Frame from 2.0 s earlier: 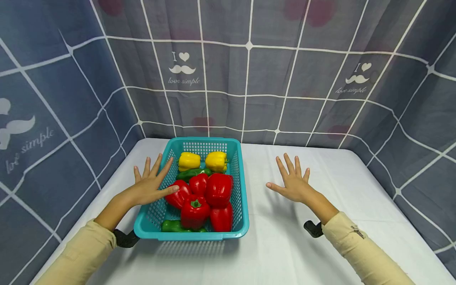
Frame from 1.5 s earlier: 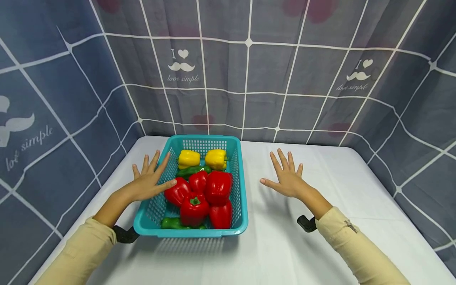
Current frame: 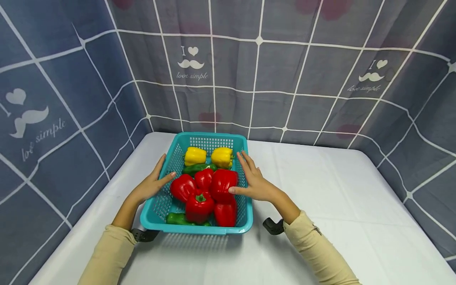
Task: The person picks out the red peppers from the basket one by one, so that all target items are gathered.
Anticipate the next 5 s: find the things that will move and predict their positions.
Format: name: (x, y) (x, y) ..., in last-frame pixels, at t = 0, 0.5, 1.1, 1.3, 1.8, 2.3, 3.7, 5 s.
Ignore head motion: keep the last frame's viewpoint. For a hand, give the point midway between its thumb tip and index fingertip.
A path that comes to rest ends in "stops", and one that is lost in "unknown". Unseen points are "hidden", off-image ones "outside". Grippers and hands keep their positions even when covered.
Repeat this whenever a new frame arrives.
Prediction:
red bell pepper: (224, 185) (224, 185) (224, 185) (224, 185) (224, 184) (225, 184) (235, 174) (253, 163)

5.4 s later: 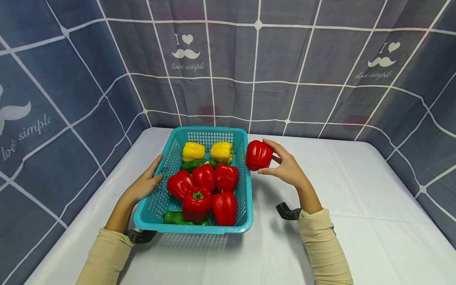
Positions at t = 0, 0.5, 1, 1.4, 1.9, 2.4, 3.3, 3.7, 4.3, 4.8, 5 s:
red bell pepper: (259, 156) (261, 154) (263, 154) (263, 156) (262, 160) (261, 164) (260, 165) (262, 166) stops
right hand: (259, 155) (262, 154) (263, 154) (263, 156) (261, 160) (261, 164) (261, 166) (262, 166) (264, 166) stops

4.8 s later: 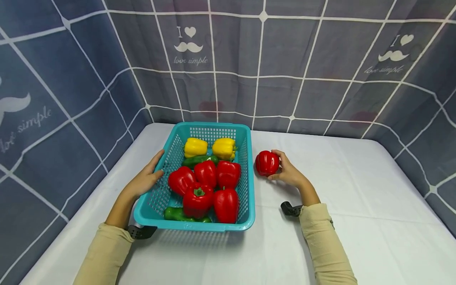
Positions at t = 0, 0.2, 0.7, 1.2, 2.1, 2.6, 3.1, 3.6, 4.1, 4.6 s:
right hand: (270, 165) (270, 165) (271, 160) (265, 153) (236, 170) (225, 188) (222, 200) (224, 206) stops

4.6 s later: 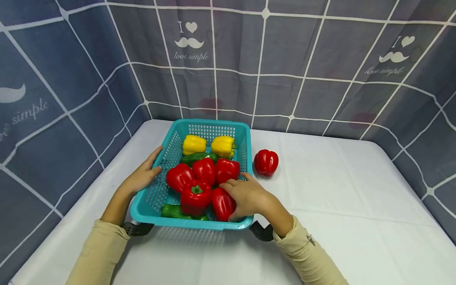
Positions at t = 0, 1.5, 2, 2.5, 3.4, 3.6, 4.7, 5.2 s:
red bell pepper: (224, 203) (230, 182) (244, 169) (259, 161) (273, 155) (278, 154) (291, 158) (291, 160)
right hand: (222, 205) (227, 183) (242, 168) (259, 159) (274, 154) (278, 154) (292, 157) (293, 159)

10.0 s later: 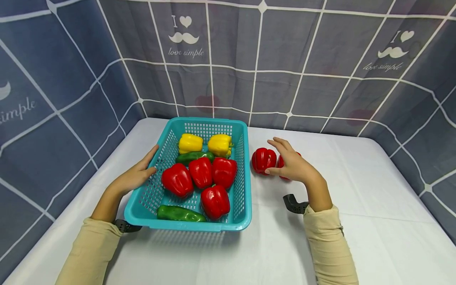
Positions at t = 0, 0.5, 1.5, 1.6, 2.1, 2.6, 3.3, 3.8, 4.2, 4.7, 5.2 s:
red bell pepper: (215, 202) (215, 202) (215, 202) (215, 202) (215, 202) (214, 203) (213, 201) (213, 198) (212, 193) (217, 180) (230, 170)
right hand: (267, 156) (245, 164) (218, 186) (214, 190) (211, 202) (212, 206) (210, 202) (210, 199) (211, 194) (217, 180) (232, 170)

